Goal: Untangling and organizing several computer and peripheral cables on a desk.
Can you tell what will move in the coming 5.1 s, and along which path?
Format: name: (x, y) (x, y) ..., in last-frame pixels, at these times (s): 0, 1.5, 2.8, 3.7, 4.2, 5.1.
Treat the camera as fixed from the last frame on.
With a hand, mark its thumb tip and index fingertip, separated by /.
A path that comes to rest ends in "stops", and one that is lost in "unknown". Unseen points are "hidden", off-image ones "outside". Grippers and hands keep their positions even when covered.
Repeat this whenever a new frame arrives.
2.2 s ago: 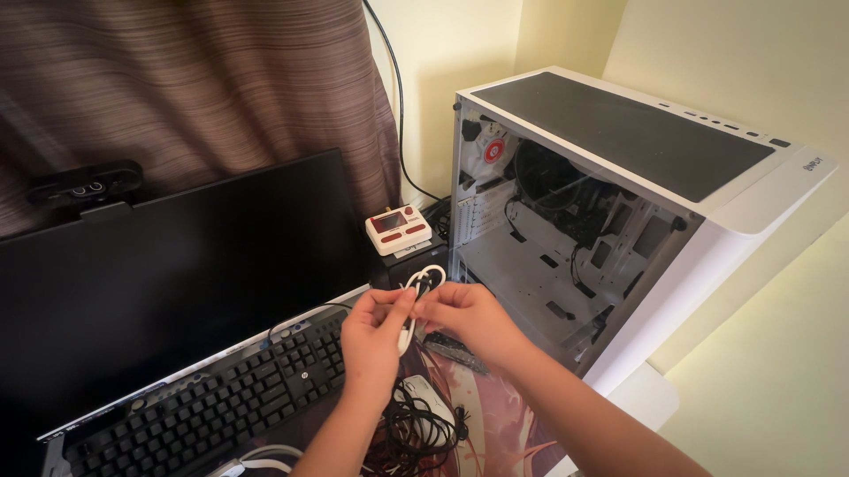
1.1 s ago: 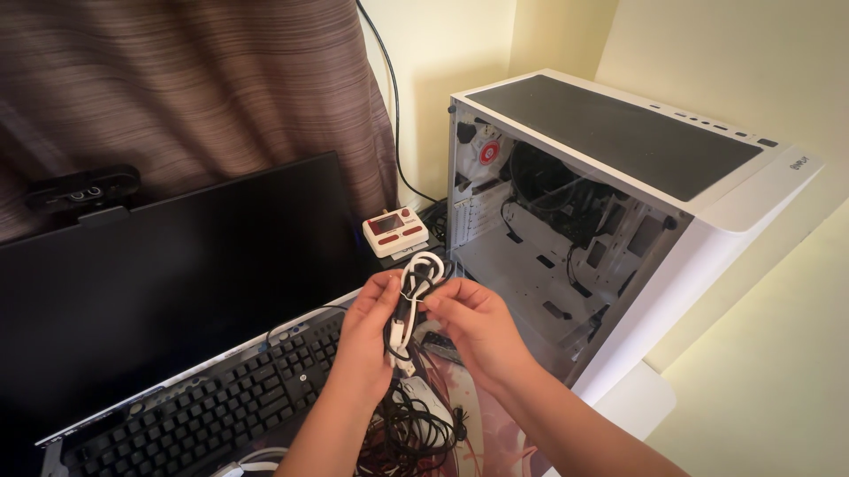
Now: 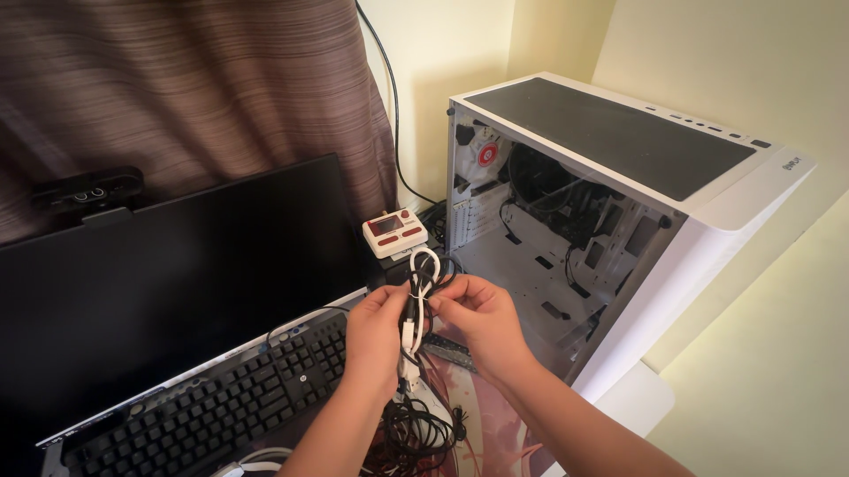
white and black cable bundle: (417, 307) (495, 104) (518, 77) stops
long thick black cable: (417, 427) (417, 427) (417, 427) (417, 427) (383, 417) (329, 365)
left hand: (404, 283)/(418, 297) (485, 125)/(468, 122) (516, 29)/(493, 56) (390, 370)/(394, 366) (380, 416)/(371, 405) (179, 401)/(194, 390)
right hand: (437, 302)/(441, 299) (518, 224)/(513, 193) (573, 107)/(562, 76) (426, 355)/(421, 342) (432, 404)/(431, 393) (492, 314)/(475, 305)

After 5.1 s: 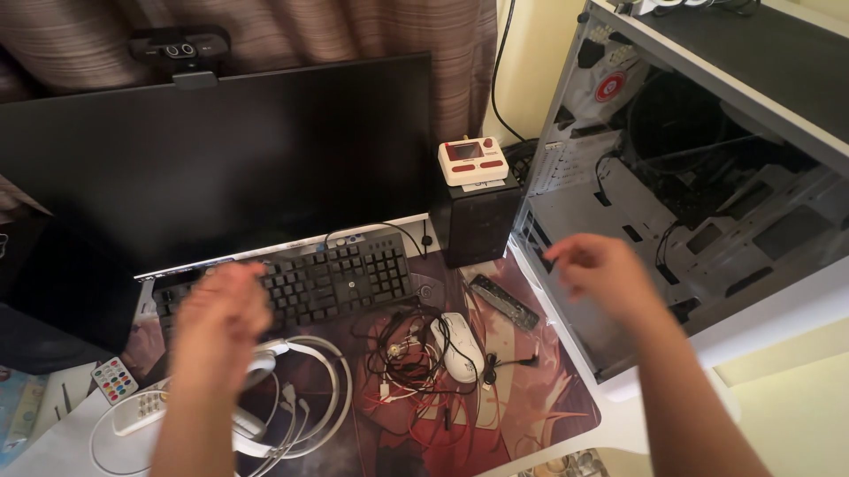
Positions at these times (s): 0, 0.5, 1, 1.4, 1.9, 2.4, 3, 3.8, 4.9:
long thick black cable: (398, 285) (349, 316) (374, 221) (379, 232) (351, 263) (351, 213) (355, 177) (423, 239) (389, 75)
left hand: (253, 279)/(266, 273) (306, 238)/(329, 238) (190, 259)/(183, 267) (77, 206)/(103, 222) (281, 215)/(320, 215) (350, 221)/(374, 223) (205, 268)/(208, 273) (296, 220)/(317, 243) (144, 280)/(159, 295)
right hand: (562, 274)/(545, 260) (437, 320)/(420, 288) (574, 184)/(586, 220) (670, 176)/(665, 224) (493, 292)/(486, 279) (404, 216)/(384, 185) (544, 76)/(598, 96) (501, 111)/(475, 137) outside

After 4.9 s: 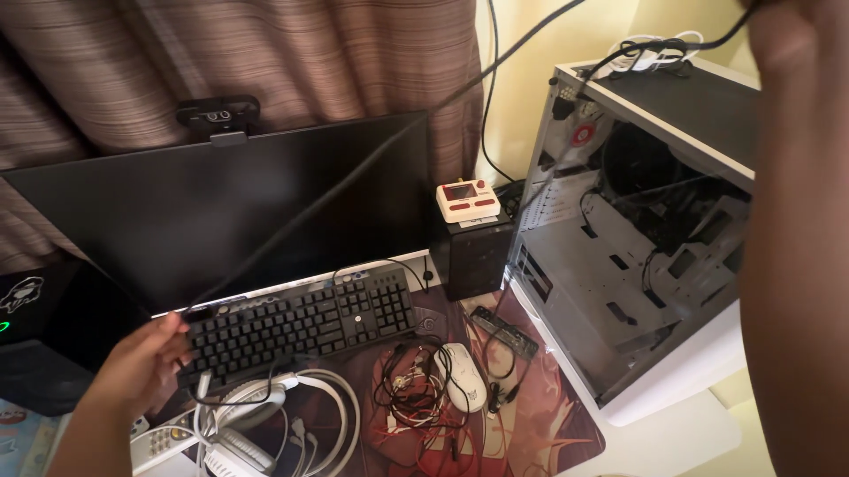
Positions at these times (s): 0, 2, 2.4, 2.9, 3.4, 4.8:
long thick black cable: (398, 138) (483, 330) (476, 330) (452, 326) (468, 321) (455, 299)
left hand: (178, 313)/(189, 327) (325, 321)/(321, 344) (414, 282)/(428, 304) (420, 259)/(435, 257) (439, 282)/(447, 318) (444, 256)/(463, 320)

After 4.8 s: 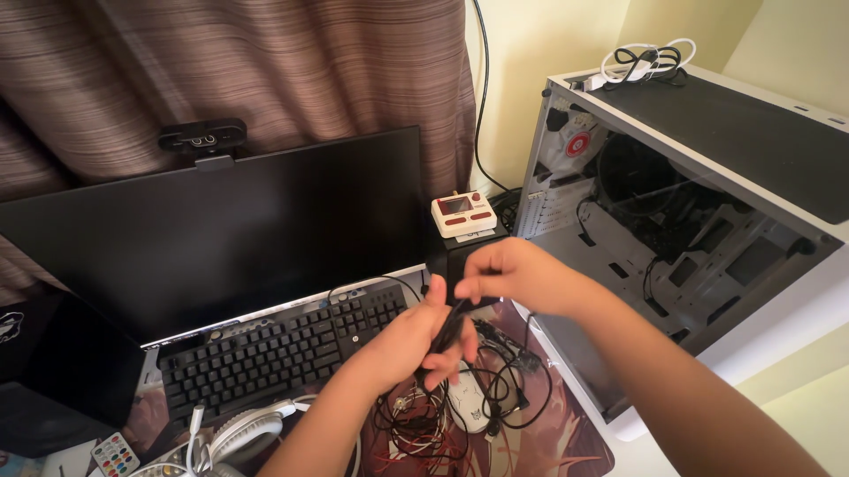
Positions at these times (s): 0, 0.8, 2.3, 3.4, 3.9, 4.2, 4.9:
long thick black cable: (454, 326) (437, 280) (415, 237) (441, 284) (417, 267) (420, 237) (434, 255)
left hand: (441, 283)/(464, 350) (419, 241)/(435, 288) (396, 197)/(423, 203) (438, 249)/(448, 285) (441, 251)/(438, 271) (381, 205)/(422, 242) (410, 235)/(415, 282)
right hand: (462, 293)/(475, 302) (462, 265)/(459, 283) (468, 301)/(452, 303) (469, 251)/(469, 253) (452, 296)/(460, 291) (472, 283)/(470, 300) (483, 288)/(471, 303)

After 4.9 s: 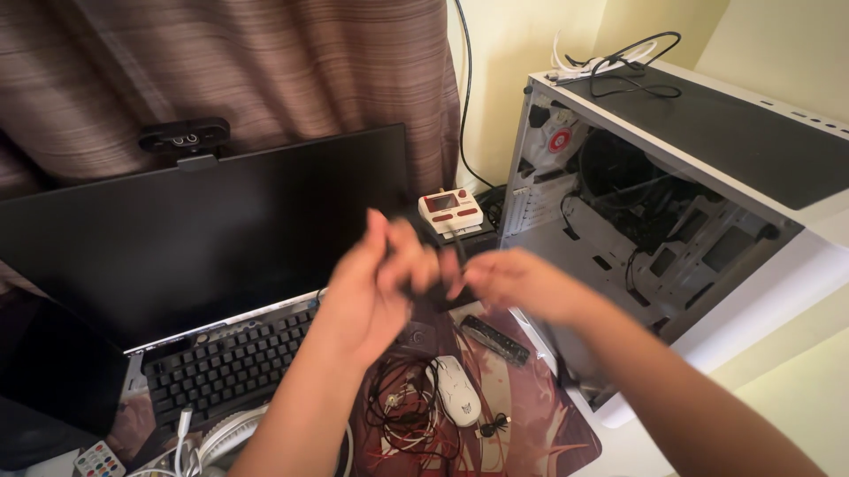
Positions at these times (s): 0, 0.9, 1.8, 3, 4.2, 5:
long thick black cable: (418, 252) (434, 288) (430, 295) (437, 272) (724, 44) (673, 99)
left hand: (392, 232)/(399, 277) (387, 245)/(420, 284) (428, 285)/(415, 316) (445, 263)/(425, 249) (717, 23)/(686, 13) (681, 72)/(670, 65)
right hand: (468, 283)/(458, 299) (458, 271)/(439, 254) (432, 325)/(437, 273) (455, 308)/(438, 232) (729, 48)/(747, 26) (700, 101)/(696, 108)

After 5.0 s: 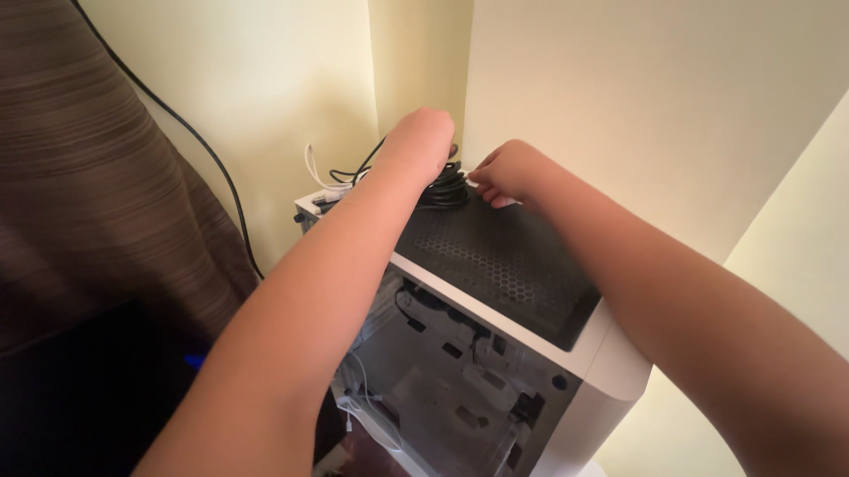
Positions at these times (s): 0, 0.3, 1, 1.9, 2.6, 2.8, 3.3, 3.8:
long thick black cable: (443, 186) (425, 181) stops
left hand: (447, 153)/(435, 149) (433, 132)/(438, 129) (199, 387)/(201, 365) outside outside outside outside outside
right hand: (474, 176)/(474, 180) (500, 161)/(483, 160) (260, 334)/(236, 325) outside outside outside (376, 390)/(374, 390) outside

